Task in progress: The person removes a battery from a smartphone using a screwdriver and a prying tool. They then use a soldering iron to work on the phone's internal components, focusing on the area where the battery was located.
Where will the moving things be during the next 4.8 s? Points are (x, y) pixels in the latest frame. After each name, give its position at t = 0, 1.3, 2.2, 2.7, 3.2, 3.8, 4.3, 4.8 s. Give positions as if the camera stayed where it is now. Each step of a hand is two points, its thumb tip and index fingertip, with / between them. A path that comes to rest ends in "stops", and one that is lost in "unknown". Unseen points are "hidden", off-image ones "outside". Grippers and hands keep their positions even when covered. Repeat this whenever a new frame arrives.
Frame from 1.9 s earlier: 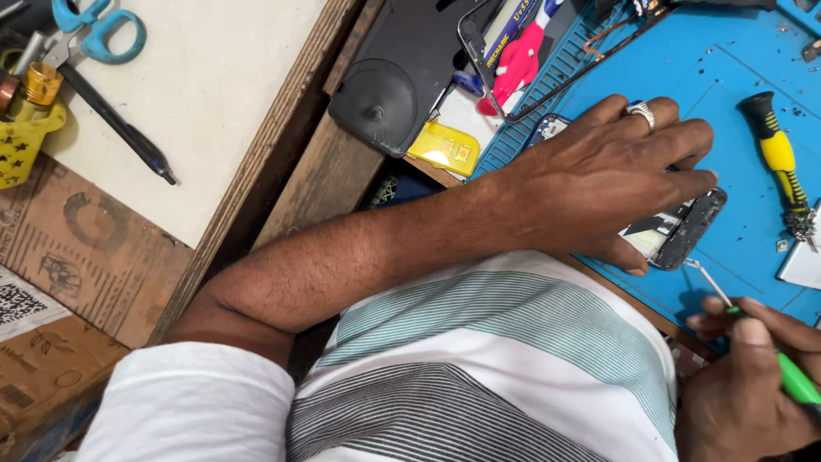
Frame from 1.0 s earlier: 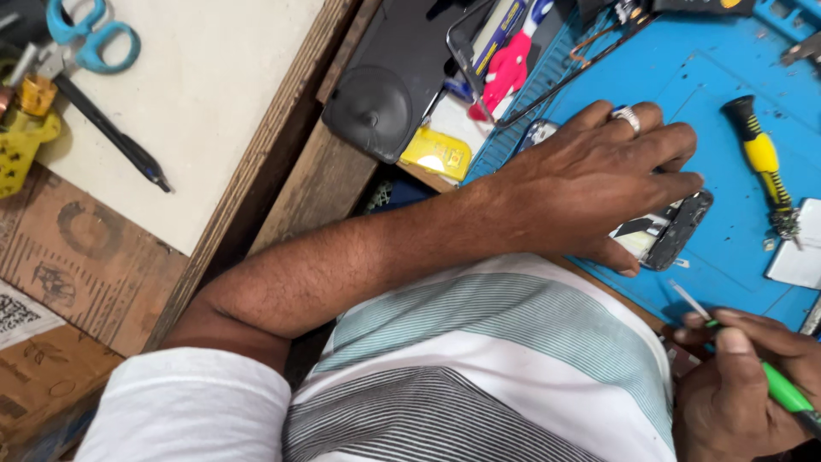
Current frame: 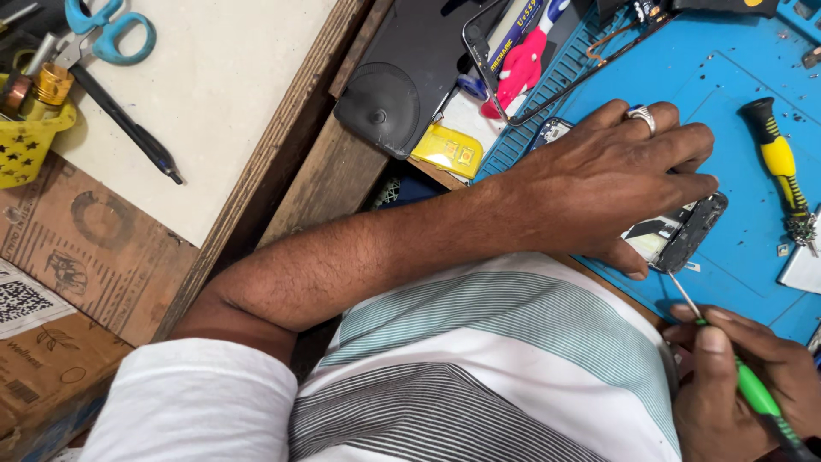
green and black screwdriver: (741, 376) (670, 364) (698, 334) (722, 309) (720, 337) (736, 339) (735, 329) (722, 330)
right hand: (715, 327)/(710, 330) (649, 322)/(664, 320) (684, 299)/(705, 294) (705, 284)/(723, 284) (706, 294)/(724, 287) (711, 303)/(728, 294) (703, 295)/(723, 295) (724, 289)/(724, 292)

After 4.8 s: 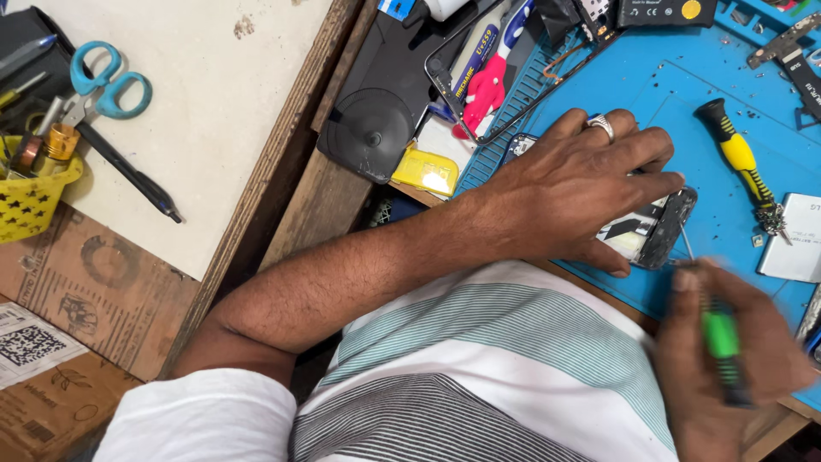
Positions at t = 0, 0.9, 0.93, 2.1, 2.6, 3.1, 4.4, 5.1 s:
opened smartphone: (634, 225) (629, 224) (630, 222) (649, 253) (646, 255) (646, 261) (630, 221) (629, 219)
green and black screwdriver: (716, 323) (696, 320) (676, 321) (737, 324) (734, 333) (737, 326) (737, 300) (733, 300)
left hand: (612, 276)/(676, 183) (608, 278)/(677, 185) (608, 277)/(677, 186) (613, 307)/(709, 221) (619, 319)/(698, 226) (623, 315)/(702, 228) (614, 257)/(658, 189) (607, 266)/(661, 186)
right hand: (713, 282)/(714, 285) (683, 276)/(704, 264) (679, 276)/(698, 266) (695, 283)/(700, 283) (707, 272)/(698, 279) (700, 289)/(714, 288) (703, 259)/(706, 248) (701, 258)/(703, 247)

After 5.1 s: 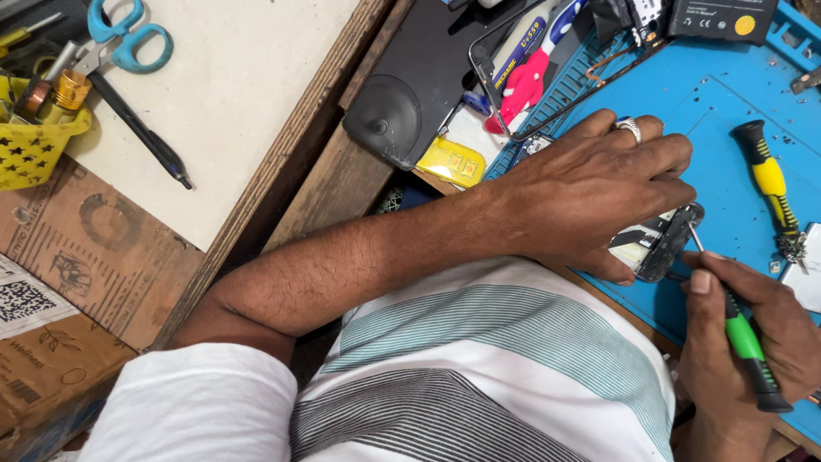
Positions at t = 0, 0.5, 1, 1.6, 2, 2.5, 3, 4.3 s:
opened smartphone: (643, 234) (641, 234) (654, 253) (655, 267) (639, 249) (630, 237) stops
green and black screwdriver: (736, 323) (730, 319) (772, 318) (739, 296) (730, 290) (744, 343) (711, 334) (719, 326)
left hand: (614, 278)/(680, 204) (610, 274)/(674, 205) (617, 275)/(699, 208) (660, 248)/(717, 216) (611, 277)/(695, 222) (596, 284)/(677, 212) (598, 282)/(672, 215) (590, 285)/(675, 219)
right hand: (709, 279)/(712, 269) (697, 267)/(709, 269) (740, 287)/(750, 275) (723, 278)/(729, 261) (723, 273)/(721, 269) (706, 293)/(728, 289) (693, 295)/(703, 298) (697, 298)/(706, 294)

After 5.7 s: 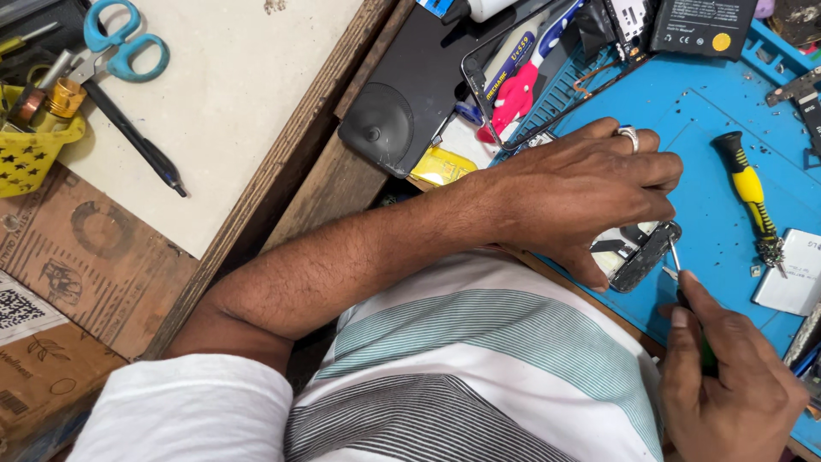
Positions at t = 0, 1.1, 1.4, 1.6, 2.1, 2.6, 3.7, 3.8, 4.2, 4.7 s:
opened smartphone: (621, 243) (622, 241) (622, 240) (622, 241) (619, 243) (622, 241) (623, 239) (621, 238) (633, 256) (630, 261)
green and black screwdriver: (700, 336) (688, 315) (692, 325) (698, 328) (702, 329) (691, 288) (715, 285) (706, 287) (734, 294) (731, 226)
left hand: (586, 290)/(660, 222) (587, 288)/(654, 214) (586, 287)/(658, 214) (587, 289)/(657, 212) (589, 287)/(654, 216) (583, 285)/(652, 212) (590, 286)/(657, 211) (584, 284)/(642, 215) (590, 289)/(675, 222) (595, 281)/(650, 225)
right hand: (683, 311)/(693, 277) (681, 306)/(689, 266) (684, 302)/(691, 261) (692, 310)/(694, 270) (689, 306)/(692, 266) (701, 289)/(713, 255) (703, 289)/(717, 250) (702, 292)/(715, 257) (704, 280)/(715, 266) (696, 252)/(708, 250)

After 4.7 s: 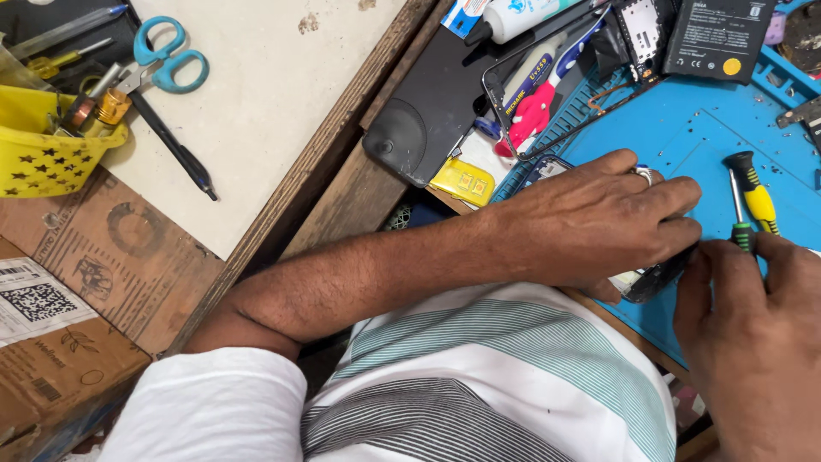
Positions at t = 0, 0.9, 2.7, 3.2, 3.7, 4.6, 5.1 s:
opened smartphone: (641, 273) (648, 274) (621, 258) stops
green and black screwdriver: (743, 244) (800, 327) (710, 338) (724, 352) (737, 372) stops
yellow and black screwdriver: (759, 205) (759, 205) (759, 205) (773, 192) (805, 250) (727, 255) (819, 304)
left hand: (606, 294)/(661, 241) (599, 302)/(693, 236) (728, 204)/(776, 191) (739, 189)/(771, 165) (773, 241)/(759, 228) (736, 272)/(708, 245) (749, 344)/outside
right hand: (707, 268)/(720, 266) (790, 354)/(772, 360) (680, 351)/(709, 333) (703, 370)/(718, 347) (812, 335)/outside (727, 311)/(756, 283) (813, 325)/(791, 306)

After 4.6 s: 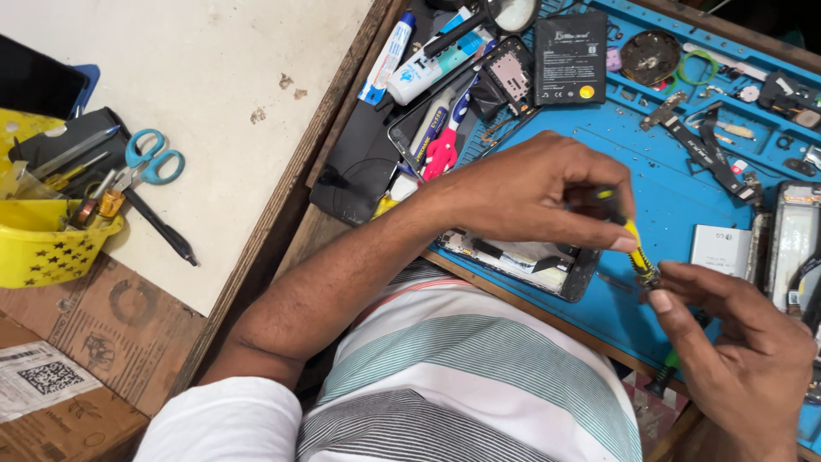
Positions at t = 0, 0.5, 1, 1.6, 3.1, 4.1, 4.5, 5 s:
opened smartphone: (520, 257) (520, 257) (576, 247) (576, 230) stops
yellow and black screwdriver: (631, 239) (757, 273) (752, 269) (732, 265) (730, 256) (719, 256) (731, 263) (721, 256)
left hand: (620, 249)/(604, 232) (660, 313)/(708, 211) (577, 288)/(606, 203) (594, 269)/(601, 183) (594, 264)/(606, 177) stops
right hand: (659, 292)/(676, 261) (756, 294)/(737, 280) (750, 292)/(738, 286) (744, 292)/(719, 276) (761, 290)/(729, 271) (731, 284)/(706, 265) (710, 294)/(709, 276) (707, 292)/(703, 271)

